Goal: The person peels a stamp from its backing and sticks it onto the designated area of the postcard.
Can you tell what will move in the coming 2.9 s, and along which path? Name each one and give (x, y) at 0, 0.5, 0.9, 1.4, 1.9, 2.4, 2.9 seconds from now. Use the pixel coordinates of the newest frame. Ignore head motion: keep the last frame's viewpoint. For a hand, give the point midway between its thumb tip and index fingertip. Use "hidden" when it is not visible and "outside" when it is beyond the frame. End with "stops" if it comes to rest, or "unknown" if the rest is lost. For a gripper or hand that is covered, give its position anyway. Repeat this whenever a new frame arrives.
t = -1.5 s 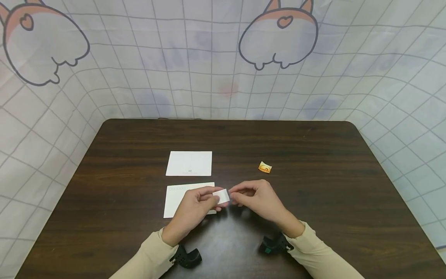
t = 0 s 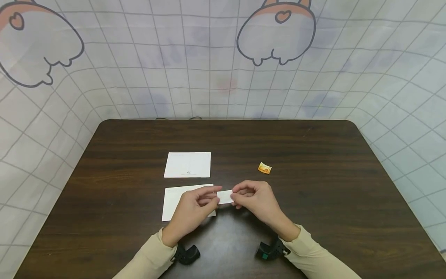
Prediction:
yellow-orange stamp with white back: (225, 197) (226, 197) (226, 197) (228, 196) (226, 194) (222, 190) (216, 190)
left hand: (220, 192) (221, 193) (219, 192) (222, 196) (222, 192) (219, 191) (210, 190)
right hand: (231, 193) (231, 193) (231, 193) (232, 191) (231, 191) (228, 189) (221, 187)

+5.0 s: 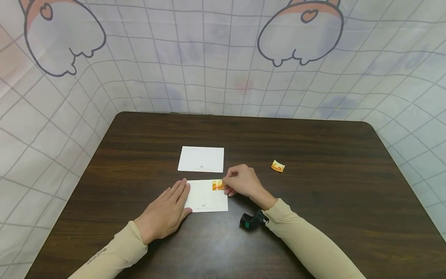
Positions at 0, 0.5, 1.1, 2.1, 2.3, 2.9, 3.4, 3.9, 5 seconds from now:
right hand: (224, 182) (224, 182) (223, 182) (224, 179) (224, 175) (213, 194) (214, 200) (215, 203) (224, 205)

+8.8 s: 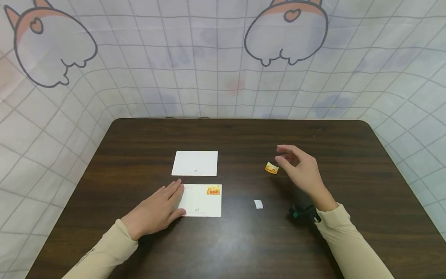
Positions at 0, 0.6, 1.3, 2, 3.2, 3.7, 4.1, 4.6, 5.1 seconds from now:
left hand: (184, 197) (182, 171) (184, 164) stops
right hand: (274, 152) (277, 153) (273, 164) (272, 166) (271, 168) (270, 168) (268, 168) stops

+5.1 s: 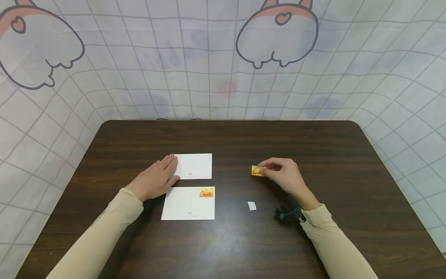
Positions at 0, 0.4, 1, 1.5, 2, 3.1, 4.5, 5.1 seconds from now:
yellow-orange stamp with white back: (258, 170) (258, 172) (256, 176) (248, 181) (246, 187) (253, 178) (246, 183) (247, 180)
left hand: (179, 168) (187, 167) (209, 170) (232, 181) (240, 186) (246, 177) (242, 178) (243, 180)
right hand: (257, 168) (257, 169) (256, 173) (249, 178) (247, 182) (255, 174) (249, 180) (250, 177)

